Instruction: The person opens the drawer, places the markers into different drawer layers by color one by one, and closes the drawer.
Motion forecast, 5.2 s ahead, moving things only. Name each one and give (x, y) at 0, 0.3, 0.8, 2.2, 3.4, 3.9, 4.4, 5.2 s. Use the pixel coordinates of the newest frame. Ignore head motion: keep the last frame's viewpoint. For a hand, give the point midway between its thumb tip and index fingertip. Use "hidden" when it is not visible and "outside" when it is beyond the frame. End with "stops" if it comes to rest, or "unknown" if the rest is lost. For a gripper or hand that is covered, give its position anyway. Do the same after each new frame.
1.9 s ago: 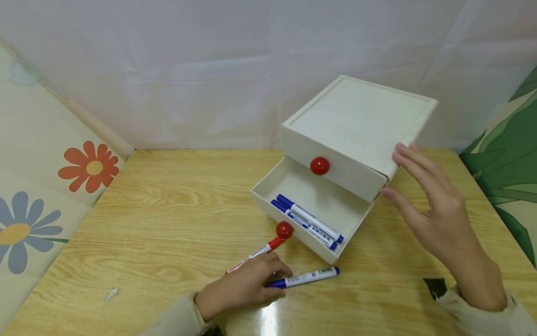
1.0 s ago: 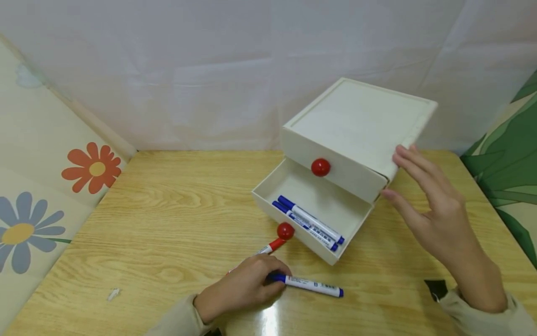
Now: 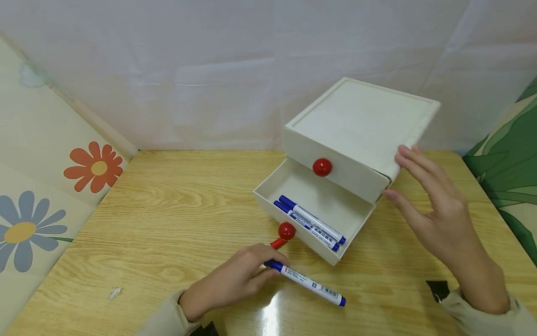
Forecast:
white marker with blue cap: (305, 282) (305, 279) (302, 255) (318, 204) (320, 207) (321, 206) (323, 210) (321, 213)
left hand: (288, 274) (287, 270) (279, 248) (299, 197) (308, 197) (309, 197) (310, 200) (305, 189)

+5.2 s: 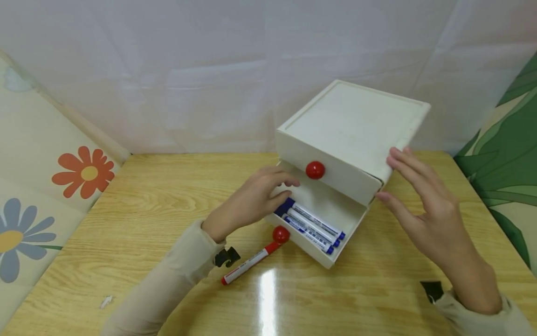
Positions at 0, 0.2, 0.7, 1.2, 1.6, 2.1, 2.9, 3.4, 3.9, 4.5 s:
white middle drawer with red knob: (305, 216) (305, 216) (305, 216) (305, 216) (305, 216) (305, 216) (308, 211) (312, 205) (317, 200) (320, 199)
left hand: (299, 192) (297, 191) (293, 196) (283, 208) (282, 225) (289, 238) (292, 231) (297, 222) (308, 208) (315, 197)

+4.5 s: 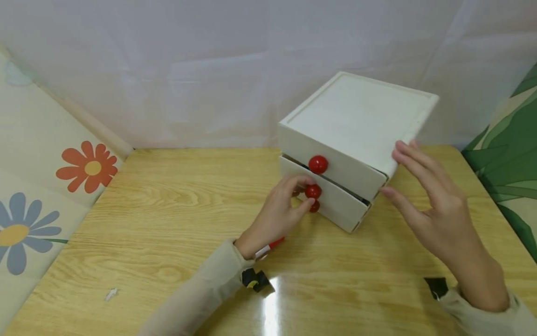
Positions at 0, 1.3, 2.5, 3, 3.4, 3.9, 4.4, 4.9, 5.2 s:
white bottom drawer with red knob: (321, 211) (321, 211) (322, 208) (318, 213) (316, 215) (312, 220) (311, 220) (307, 225) (305, 226)
left hand: (318, 193) (317, 199) (319, 208) (313, 218) (309, 223) (302, 232) (300, 236) (293, 243) (291, 247)

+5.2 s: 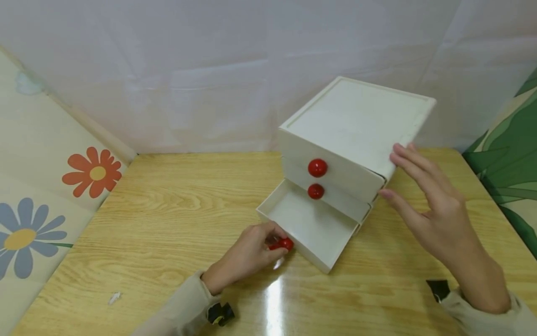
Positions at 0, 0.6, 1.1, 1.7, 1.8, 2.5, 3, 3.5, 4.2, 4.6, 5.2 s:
white marker with red cap: (274, 246) (274, 246) (274, 246) (274, 246) (274, 246) (253, 263) (253, 259) (251, 259) (263, 245) (286, 235) (301, 231)
left hand: (292, 249) (285, 249) (269, 250) (256, 258) (255, 260) (252, 270) (246, 262) (242, 257) (256, 243) (277, 228) (294, 221)

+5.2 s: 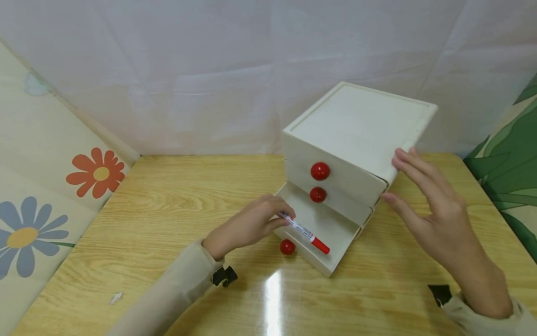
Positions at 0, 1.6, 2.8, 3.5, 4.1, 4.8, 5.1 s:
white bottom drawer with red knob: (308, 231) (308, 231) (308, 231) (308, 231) (307, 232) (315, 222) (319, 218)
left hand: (296, 224) (302, 231) (295, 229) (294, 253) (295, 252) (308, 235) (313, 227)

